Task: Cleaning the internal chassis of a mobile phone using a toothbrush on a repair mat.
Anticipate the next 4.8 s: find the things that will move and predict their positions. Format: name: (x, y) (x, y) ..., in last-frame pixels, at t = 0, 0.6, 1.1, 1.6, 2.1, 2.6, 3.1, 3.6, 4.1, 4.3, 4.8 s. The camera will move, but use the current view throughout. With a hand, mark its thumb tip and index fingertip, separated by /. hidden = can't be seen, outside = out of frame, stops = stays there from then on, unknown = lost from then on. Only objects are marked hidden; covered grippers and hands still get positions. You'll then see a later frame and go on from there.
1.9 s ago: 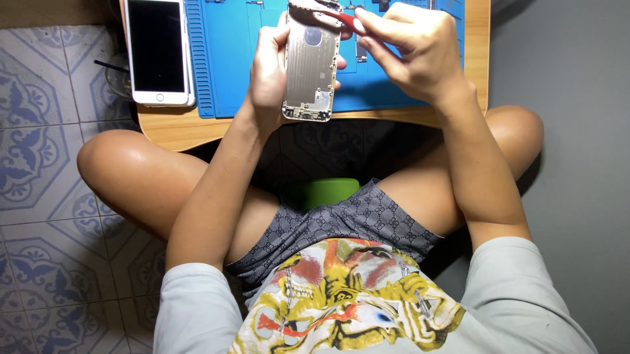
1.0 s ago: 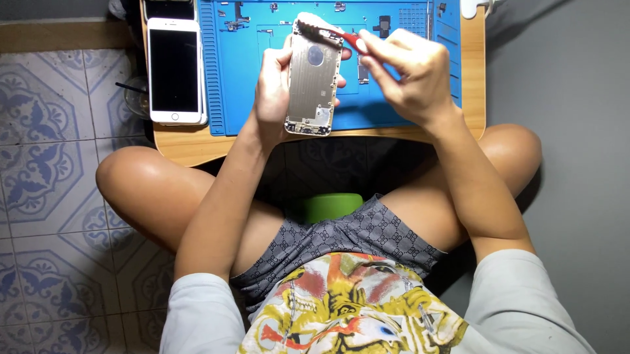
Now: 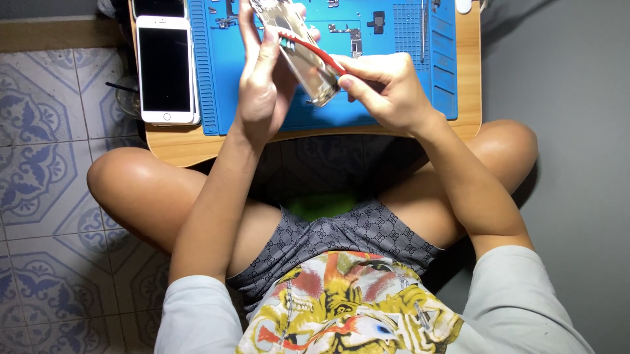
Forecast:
silver phone chassis: (300, 49) (262, 28) (257, 28) (254, 25) (259, 40) (265, 49) (261, 48) (270, 51) (271, 53) (265, 50) (265, 51)
red and white toothbrush: (335, 65) (352, 66) (344, 65) (355, 53) (336, 78) (327, 88) (337, 77) (323, 87) (323, 87) (332, 75) (318, 89)
left hand: (270, 32)/outside (245, 20)/outside (230, 17)/outside (215, 22)/outside (203, 16)/(258, 4) (218, 20)/(273, 14) (219, 18)/(270, 13) (230, 23)/(282, 21) (233, 25)/(279, 22) (226, 24)/(268, 22) (229, 26)/(269, 22)
right hand: (341, 79)/(329, 58) (362, 79)/(351, 66) (353, 78)/(344, 59) (361, 68)/(353, 50) (343, 90)/(335, 70) (338, 96)/(328, 79) (344, 84)/(333, 72) (339, 91)/(323, 80) (335, 89)/(323, 76) (334, 81)/(329, 68) (326, 90)/(321, 79)

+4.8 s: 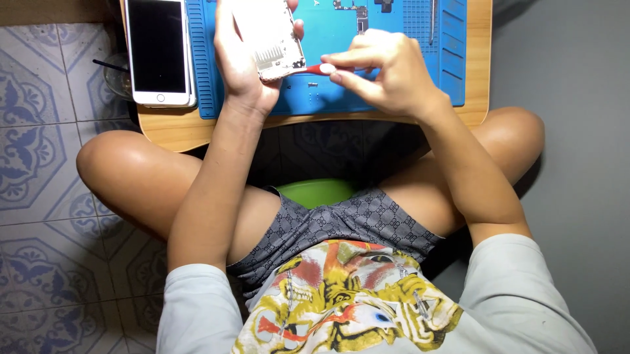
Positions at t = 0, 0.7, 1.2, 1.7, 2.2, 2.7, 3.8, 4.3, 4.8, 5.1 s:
silver phone chassis: (267, 26) (263, 24) (262, 24) (261, 25) (265, 27) (274, 28) (288, 34) (275, 32) (262, 25) (262, 27)
red and white toothbrush: (324, 69) (338, 60) (342, 57) (346, 45) (353, 36) (358, 29) (381, 3) (360, 47) (353, 54) (344, 55)
left hand: outside outside outside outside outside outside outside/(302, 4) outside/(297, 5) outside/(282, 1) outside
right hand: (332, 70)/(327, 57) (343, 57)/(341, 47) (348, 53)/(347, 43) (354, 52)/(351, 43) (356, 40)/(358, 29) (363, 30)/(362, 17) (384, 12)/(383, 4) (362, 52)/(360, 43) (352, 61)/(351, 50) (348, 60)/(345, 48)

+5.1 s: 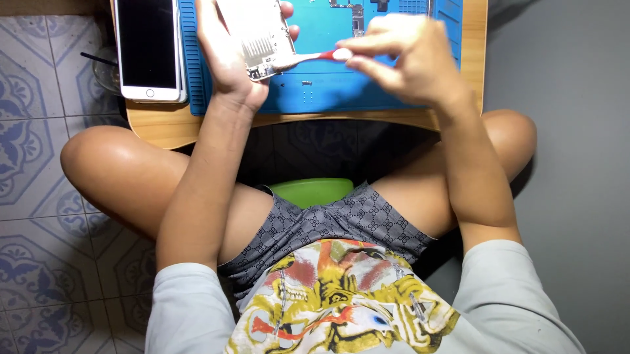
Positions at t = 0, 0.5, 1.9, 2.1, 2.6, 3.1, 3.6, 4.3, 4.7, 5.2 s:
silver phone chassis: (255, 25) (253, 25) (228, 25) (208, 25) (203, 27) (202, 24) (213, 22) stops
red and white toothbrush: (338, 55) (332, 58) (332, 52) (316, 65) (321, 70) (328, 52) (339, 39) (330, 68) (334, 60) (331, 72)
left hand: outside outside (163, 0)/outside (142, 12)/outside (132, 21)/outside (137, 14)/outside (145, 12)/outside (156, 5)/outside (172, 10)/outside (164, 1)/outside
right hand: (342, 60)/(339, 48) (335, 66)/(329, 52) (335, 61)/(327, 47) (326, 74)/(318, 55) (331, 76)/(322, 58) (338, 63)/(332, 44) (345, 56)/(339, 36) (340, 77)/(330, 60) (340, 70)/(334, 55) (339, 79)/(329, 65)

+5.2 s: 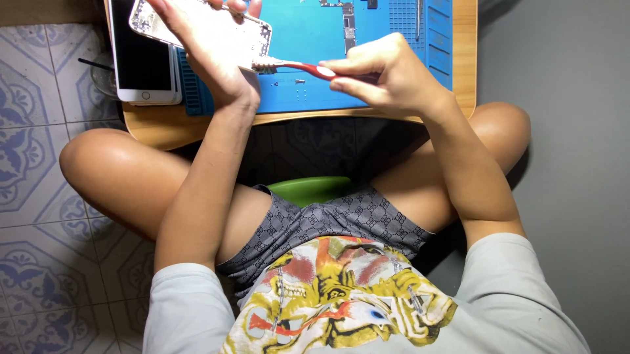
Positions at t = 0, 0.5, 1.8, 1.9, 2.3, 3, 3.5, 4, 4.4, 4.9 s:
red and white toothbrush: (322, 72) (325, 52) (323, 64) (326, 49) (322, 73) (325, 51) (319, 57) (320, 63) (327, 43) (323, 73)
left hand: (156, 7)/outside (173, 8)/outside (173, 16)/outside (174, 18)/outside (180, 18)/outside (183, 13)/outside (178, 16)/outside (173, 19)/outside stops
right hand: (330, 78)/(320, 64) (333, 69)/(323, 53) (333, 77)/(321, 57) (333, 73)/(321, 53) (331, 83)/(319, 64) (333, 68)/(324, 48) (327, 75)/(316, 56) (329, 74)/(320, 54) (332, 61)/(326, 41) (331, 82)/(319, 64)

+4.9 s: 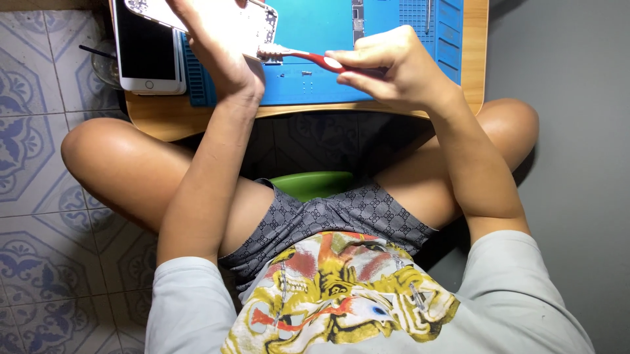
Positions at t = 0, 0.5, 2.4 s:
red and white toothbrush: (330, 63) (327, 47) (326, 66)

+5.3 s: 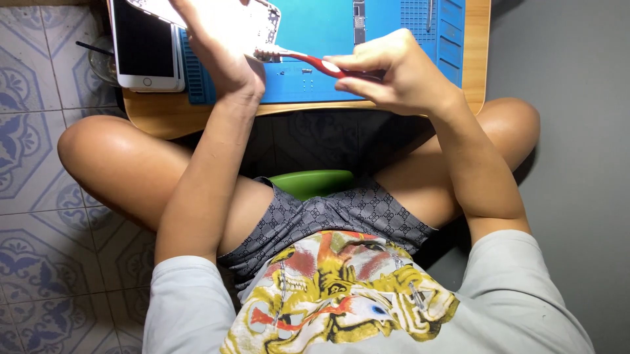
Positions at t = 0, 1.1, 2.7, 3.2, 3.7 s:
red and white toothbrush: (328, 67) (326, 44) (328, 61) (329, 52) (329, 45)
left hand: (174, 2)/outside outside outside outside outside
right hand: (334, 77)/(324, 56) (334, 63)/(325, 41) (336, 80)/(326, 59) (335, 75)/(326, 51) (336, 65)/(330, 44)

